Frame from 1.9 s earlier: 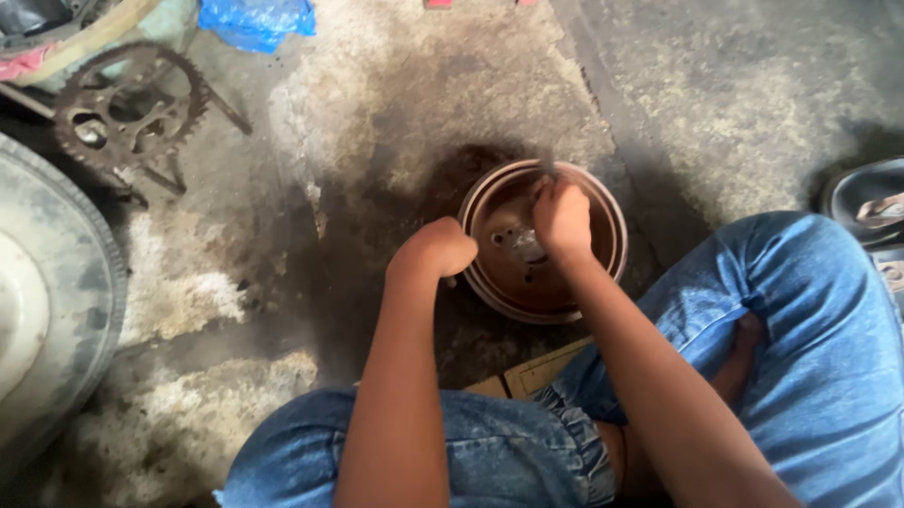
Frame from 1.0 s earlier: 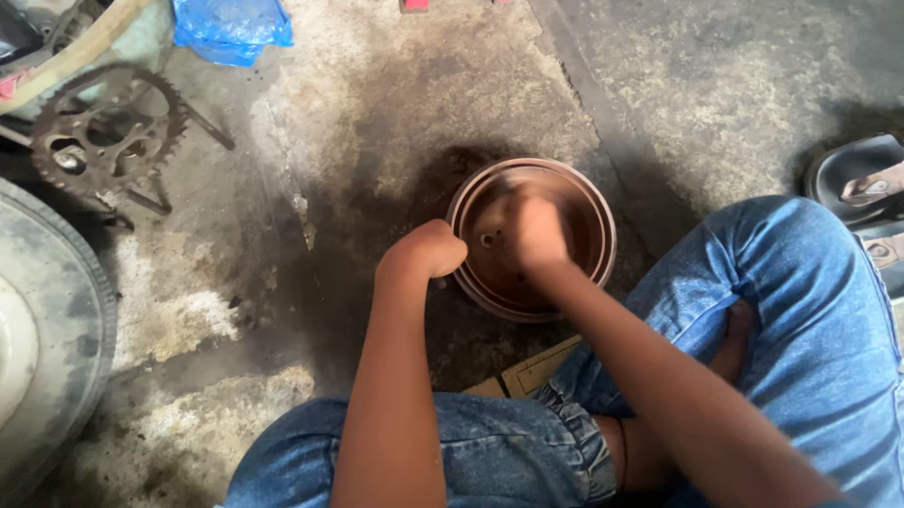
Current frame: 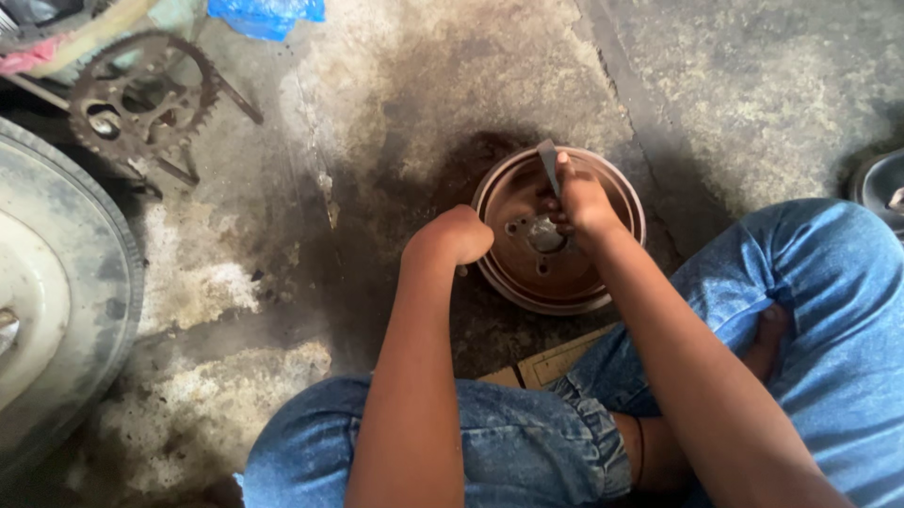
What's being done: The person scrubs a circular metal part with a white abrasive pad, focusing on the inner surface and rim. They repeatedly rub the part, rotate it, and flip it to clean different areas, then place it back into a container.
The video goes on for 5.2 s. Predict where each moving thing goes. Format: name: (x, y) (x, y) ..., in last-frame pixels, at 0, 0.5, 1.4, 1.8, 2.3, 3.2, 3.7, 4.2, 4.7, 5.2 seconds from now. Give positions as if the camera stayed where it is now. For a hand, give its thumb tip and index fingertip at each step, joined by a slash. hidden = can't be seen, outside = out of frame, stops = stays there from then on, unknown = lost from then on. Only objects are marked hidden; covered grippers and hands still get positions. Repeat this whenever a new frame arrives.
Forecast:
small grey-white abrasive strip: (549, 165) (538, 169) (542, 170) (523, 174) (499, 200) (534, 176) (524, 190) (499, 207) (489, 221) (481, 208)
left hand: (469, 241)/(467, 248) (473, 234)/(468, 238) (472, 240)/(462, 235) (471, 239)/(467, 249) (484, 239)/(477, 243) (479, 244)/(476, 256) (475, 244)/(467, 243) (479, 238)/(474, 259) (479, 238)/(484, 240) (476, 233)/(457, 215)
right hand: (563, 158)/(552, 186) (535, 174)/(537, 199) (543, 167)/(541, 202) (532, 175)/(546, 198) (517, 191)/(527, 208) (535, 186)/(542, 197) (527, 184)/(537, 201) (517, 196)/(529, 217) (508, 217)/(513, 222) (505, 195)/(515, 213)

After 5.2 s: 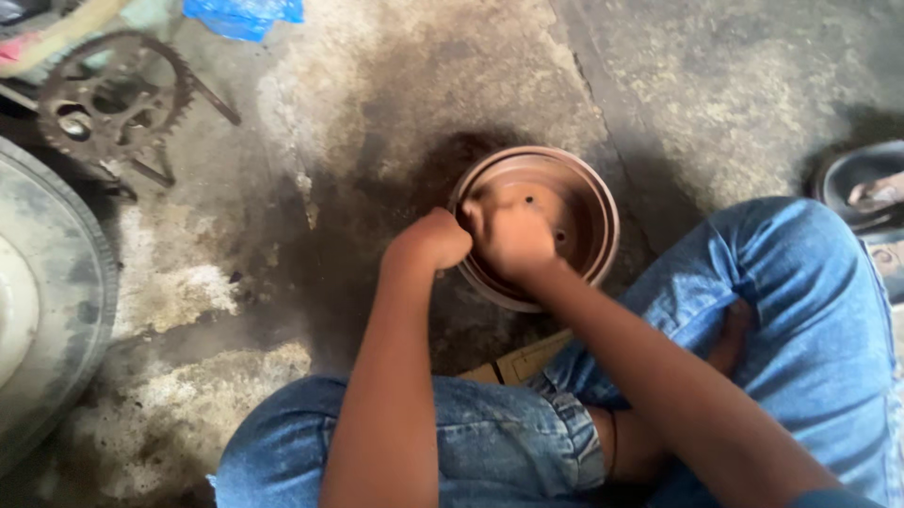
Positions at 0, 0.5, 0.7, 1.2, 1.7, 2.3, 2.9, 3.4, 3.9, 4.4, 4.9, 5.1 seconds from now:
rusty round metal brake drum: (535, 229) (549, 226) (551, 230) (544, 232) (540, 229) (544, 230) (546, 228) (546, 231) (537, 241) (539, 209) stops
small grey-white abrasive strip: (466, 212) (483, 208) (485, 215) (483, 227) (474, 226) (548, 164) (481, 213) (516, 229) (593, 213) (483, 198) (515, 218) (477, 220)
left hand: (461, 236)/(442, 219) (472, 239)/(452, 222) (471, 244)/(458, 229) (463, 243)/(451, 230) (459, 247)/(459, 258) (460, 246)/(457, 246) (469, 246)/(463, 244) (458, 243)/(445, 216) (475, 213)/(460, 185) (468, 244)/(450, 244) (448, 192)/(449, 212) (451, 195)/(451, 216)
right hand: (489, 198)/(501, 216) (507, 198)/(515, 213) (510, 205)/(520, 212) (509, 219)/(516, 222) (510, 210)/(515, 214) (524, 183)/(527, 207) (545, 176)/(541, 205) (524, 200)/(518, 202) (597, 221)/(622, 210) (511, 181)/(460, 159) (544, 215)/(525, 204) (504, 221)/(487, 208)

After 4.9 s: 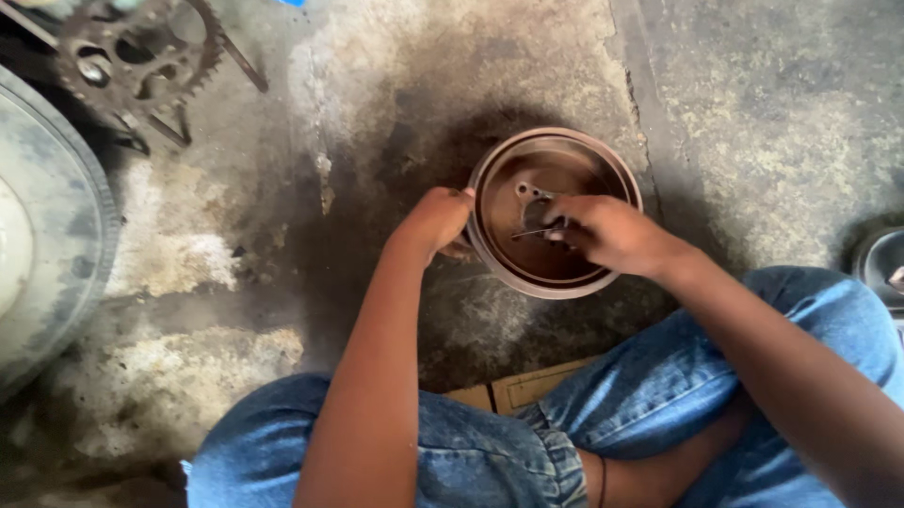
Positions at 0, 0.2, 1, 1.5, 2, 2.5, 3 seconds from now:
rusty round metal brake drum: (554, 213) (555, 220) (565, 219) (569, 225) (565, 214) (554, 221) (554, 228)
small grey-white abrasive strip: (534, 231) (494, 226) (521, 247) (497, 216) (520, 228) (635, 171) (580, 209)
left hand: (468, 191)/(464, 211) (471, 195)/(466, 215) (485, 196)/(479, 203) (475, 189)/(477, 207) (472, 174)/(484, 206) (491, 199)/(459, 194) (476, 201)/(468, 225)
right hand: (566, 234)/(548, 220) (521, 231)/(506, 215) (563, 250)/(539, 240) (538, 231)/(518, 215) (555, 232)/(541, 223) (647, 176)/(655, 177) (609, 233)/(584, 217)

